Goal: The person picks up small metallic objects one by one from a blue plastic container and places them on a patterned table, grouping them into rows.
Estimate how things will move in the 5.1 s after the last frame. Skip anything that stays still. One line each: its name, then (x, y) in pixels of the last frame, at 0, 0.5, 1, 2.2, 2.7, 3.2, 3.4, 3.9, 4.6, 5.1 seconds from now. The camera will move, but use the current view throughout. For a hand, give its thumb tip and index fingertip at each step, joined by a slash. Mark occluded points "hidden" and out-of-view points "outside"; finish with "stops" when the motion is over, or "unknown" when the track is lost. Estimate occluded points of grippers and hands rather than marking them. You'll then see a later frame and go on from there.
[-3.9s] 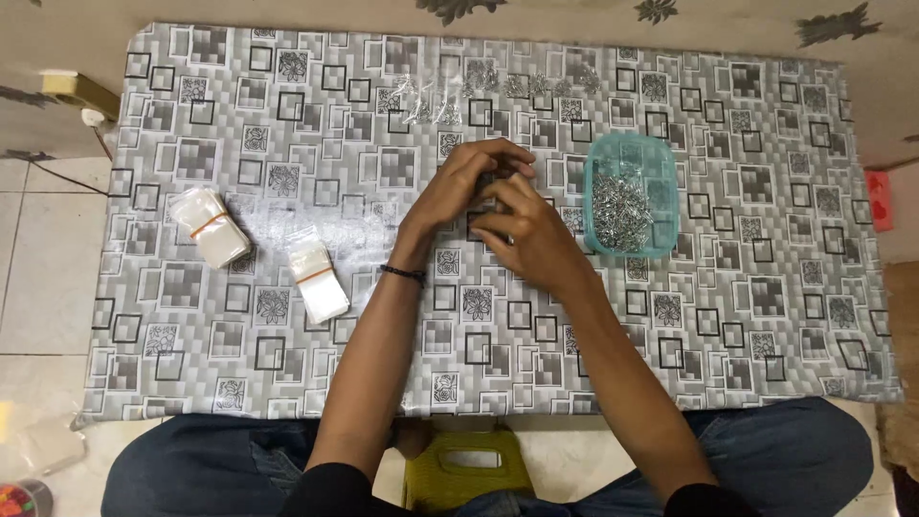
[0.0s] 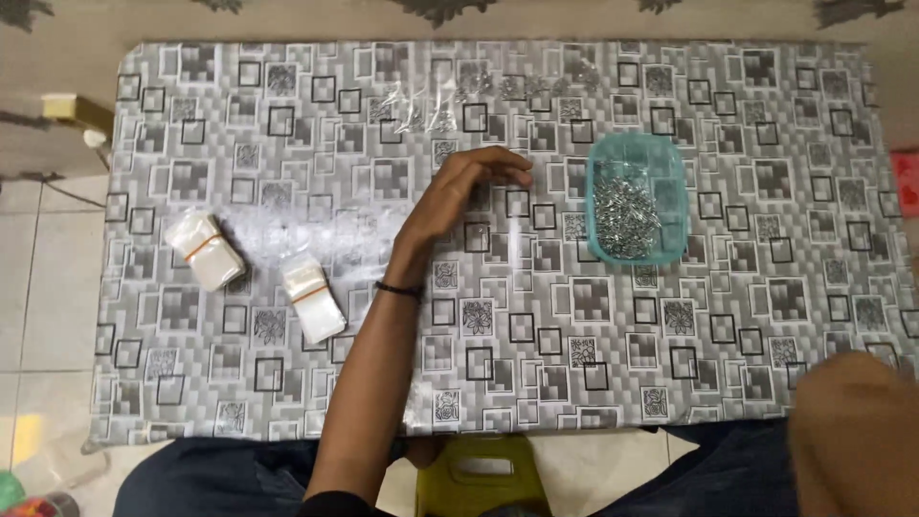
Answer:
left hand: (490, 175)/(536, 167) (481, 157)/(524, 166) (475, 161)/(522, 166) (472, 159)/(522, 167) (470, 162)/(521, 171) stops

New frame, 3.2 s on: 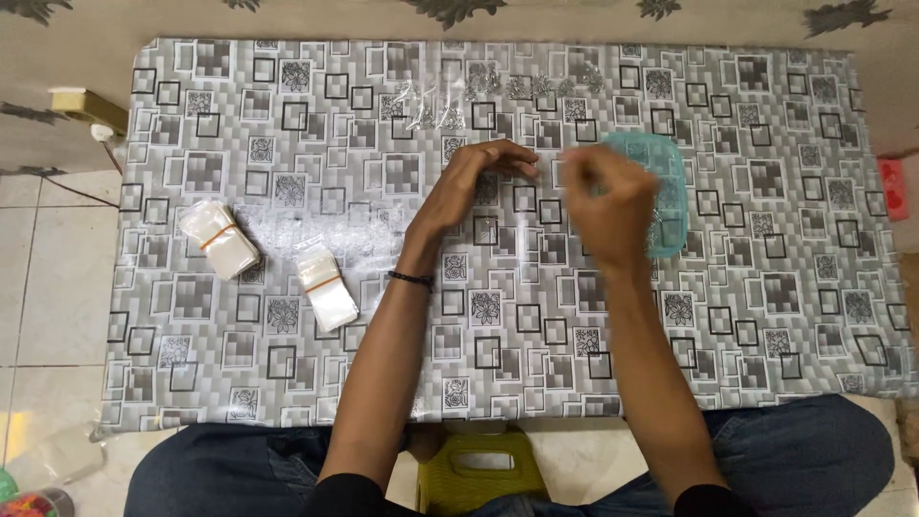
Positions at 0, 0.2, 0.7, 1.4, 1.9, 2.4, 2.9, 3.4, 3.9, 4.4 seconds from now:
blue plastic container: (640, 195) (640, 195) (640, 195) (640, 195) (640, 195) (640, 195) (640, 195) (601, 198) (631, 186) (631, 186)
right hand: (558, 157)/(557, 167) (617, 160)/(617, 154) (608, 172)/(605, 168) (507, 220)/(505, 213) (617, 166)/(611, 164) (604, 168)/(605, 166) (610, 169)/(616, 168) (535, 168)/(540, 169) (492, 217)/(483, 211) (579, 184)/(579, 175)

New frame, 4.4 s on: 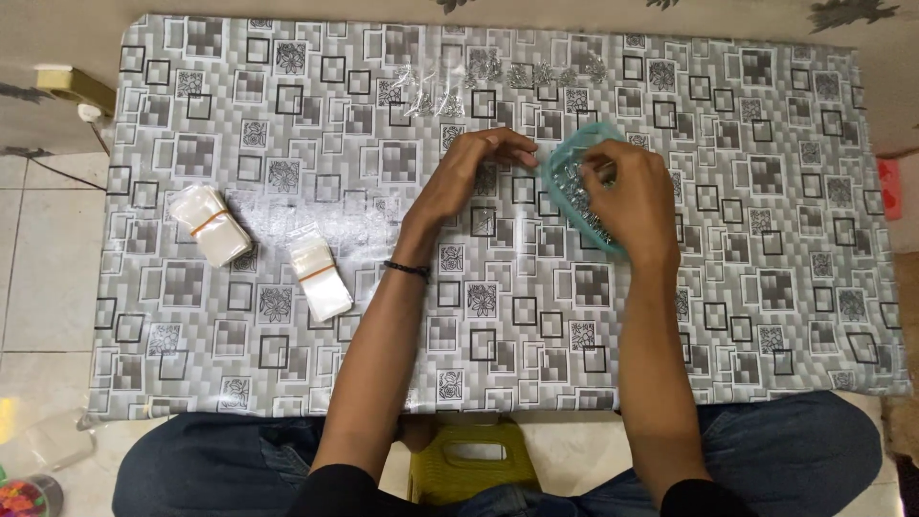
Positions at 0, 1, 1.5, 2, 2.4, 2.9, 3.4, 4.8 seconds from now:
right hand: (583, 176)/(584, 167) (547, 162)/(549, 161) (489, 207)/(492, 207) (602, 175)/(603, 156) (612, 163)/(607, 159) (500, 195)/(495, 190) (493, 211)/(490, 208) (608, 167)/(608, 166)

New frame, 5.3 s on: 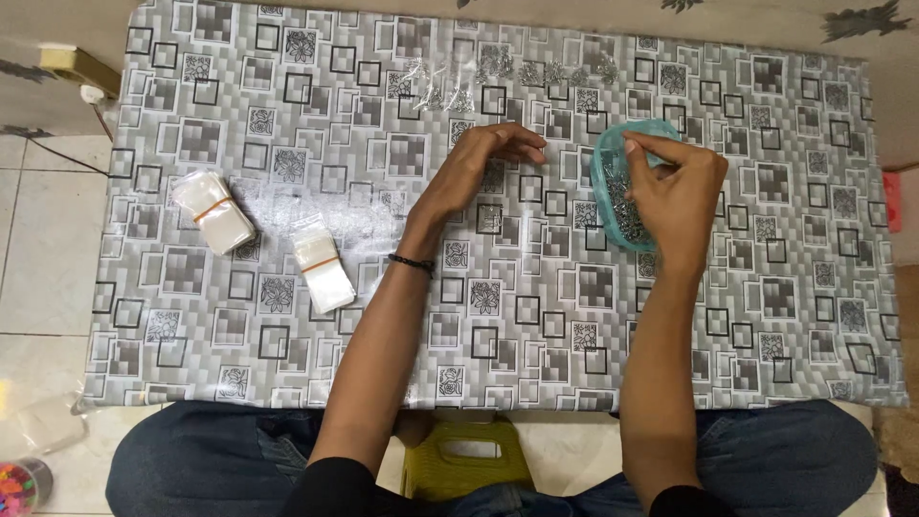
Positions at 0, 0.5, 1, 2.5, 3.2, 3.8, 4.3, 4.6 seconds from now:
right hand: (633, 149)/(623, 135) (633, 160)/(622, 146) (628, 158)/(622, 146) (606, 193)/(603, 175) (525, 179)/(523, 181) (515, 197)/(509, 198) (607, 176)/(605, 159) (606, 175)/(602, 166)

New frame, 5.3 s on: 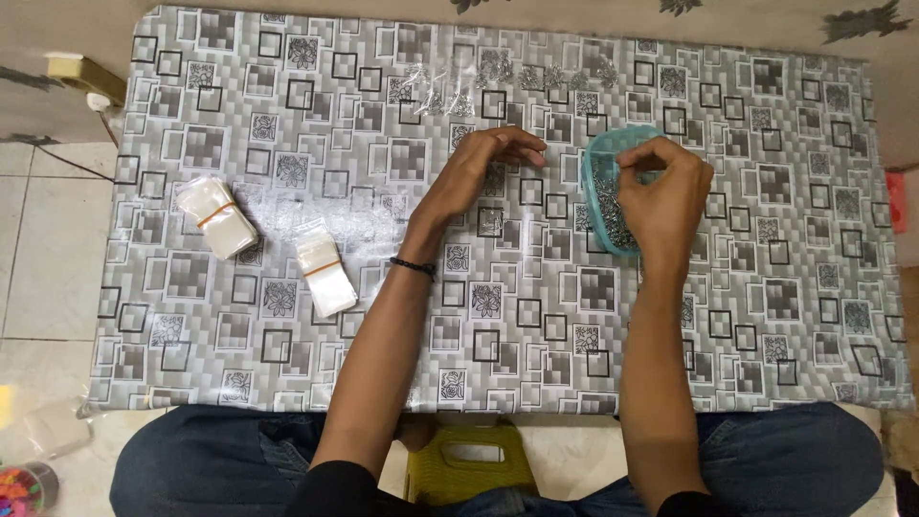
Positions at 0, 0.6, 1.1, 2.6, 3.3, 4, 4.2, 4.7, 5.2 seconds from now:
left hand: (503, 142)/(550, 149) (503, 143)/(548, 150) (503, 140)/(550, 147) (505, 138)/(551, 148) (505, 140)/(552, 149) (507, 143)/(552, 151) (509, 144)/(553, 150) (517, 149)/(537, 122) (485, 148)/(506, 142)
right hand: (625, 165)/(620, 168) (607, 168)/(601, 164) (607, 149)/(603, 153) (590, 182)/(587, 171) (602, 159)/(598, 157) (505, 227)/(495, 228) (575, 169)/(565, 170) (588, 194)/(587, 189) (591, 182)/(587, 177)

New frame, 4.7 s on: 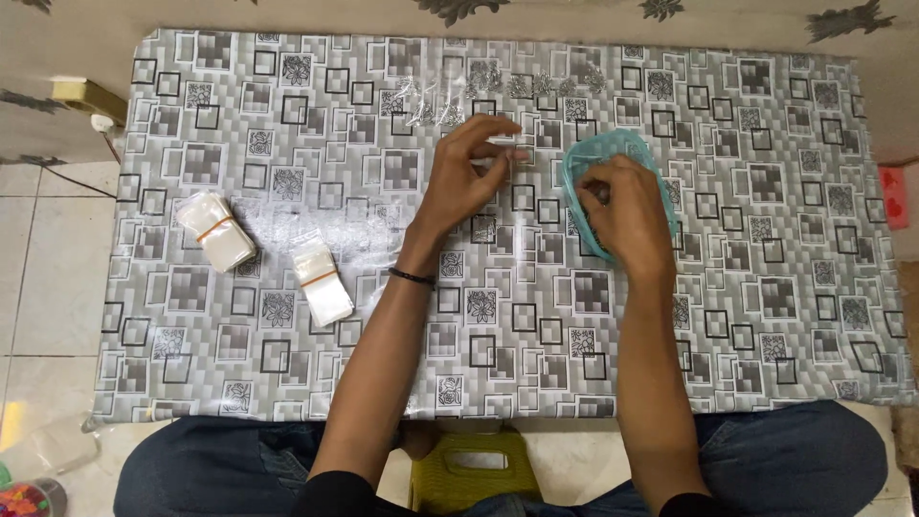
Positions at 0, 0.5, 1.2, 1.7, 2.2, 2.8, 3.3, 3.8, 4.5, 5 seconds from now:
left hand: (506, 155)/(524, 128) (475, 155)/(494, 149) (544, 508)/(566, 501) unknown
right hand: (579, 197)/(578, 192) (581, 185)/(577, 180) (613, 167)/(615, 169) (484, 226)/(478, 228) (564, 161)/(568, 181) (579, 195)/(574, 179) (585, 179)/(579, 172) (591, 183)/(588, 170) (480, 216)/(480, 214) (598, 153)/(596, 154)

